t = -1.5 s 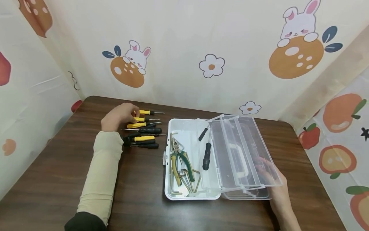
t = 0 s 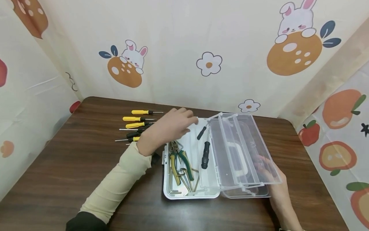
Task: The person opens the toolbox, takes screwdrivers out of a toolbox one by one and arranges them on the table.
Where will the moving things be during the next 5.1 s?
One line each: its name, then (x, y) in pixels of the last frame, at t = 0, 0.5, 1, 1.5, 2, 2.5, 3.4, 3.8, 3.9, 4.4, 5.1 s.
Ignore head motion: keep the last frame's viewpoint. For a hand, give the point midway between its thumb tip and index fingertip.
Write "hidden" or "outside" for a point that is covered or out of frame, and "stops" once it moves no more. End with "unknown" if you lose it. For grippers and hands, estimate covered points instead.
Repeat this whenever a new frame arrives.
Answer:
large black screwdriver: (206, 150) (206, 150) (206, 159) (211, 165) (214, 174) (214, 176) (223, 168) (223, 163) (220, 157) (182, 122) (154, 121)
left hand: (193, 129) (207, 146) (210, 159) (211, 164) (212, 174) (212, 176) (226, 168) (225, 161) (222, 155) (188, 124) (158, 122)

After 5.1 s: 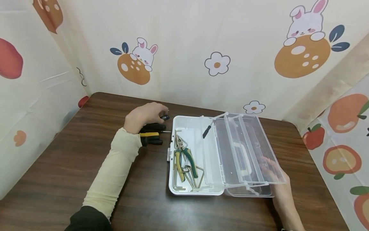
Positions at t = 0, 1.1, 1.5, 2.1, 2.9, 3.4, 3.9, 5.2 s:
large black screwdriver: (161, 118) (167, 132) (168, 133) (159, 136) stops
small black screwdriver: (208, 130) (208, 130) (208, 130) (208, 130) (208, 130) (207, 141) (211, 150) hidden
left hand: (165, 119) (164, 133) (166, 133) (173, 120) (211, 135) (209, 140) (211, 152) (213, 170)

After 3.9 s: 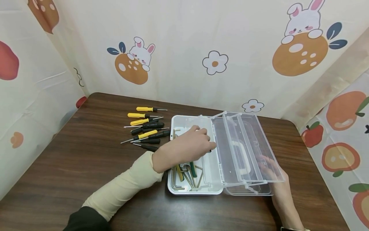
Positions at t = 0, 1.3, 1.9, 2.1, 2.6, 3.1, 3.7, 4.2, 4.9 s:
small black screwdriver: (209, 150) hidden hidden (216, 173) (210, 150) (171, 116) (162, 122) (157, 121) (152, 123)
left hand: (210, 152) (211, 170) (210, 169) (212, 169) (207, 151) (174, 121) (165, 122) (157, 120) (170, 104)

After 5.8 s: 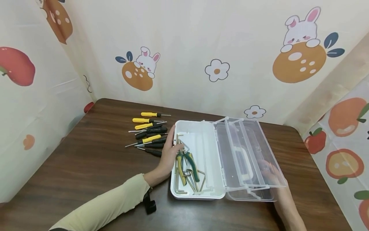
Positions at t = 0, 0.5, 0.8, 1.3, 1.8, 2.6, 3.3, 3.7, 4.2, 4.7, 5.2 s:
white toolbox with clear lid: (214, 159) (214, 159) (218, 161) (216, 160) (207, 159) (215, 162) (221, 163) (224, 161) stops
left hand: (178, 134) (179, 135) (180, 134) (181, 134) (179, 131) (200, 121) (217, 124) (214, 123) (207, 134) (205, 138) (202, 136)
right hand: (262, 166) (276, 164) (286, 158) (274, 153) (228, 154) (199, 172) (217, 152) (219, 147) (227, 142) (239, 137) (238, 136)

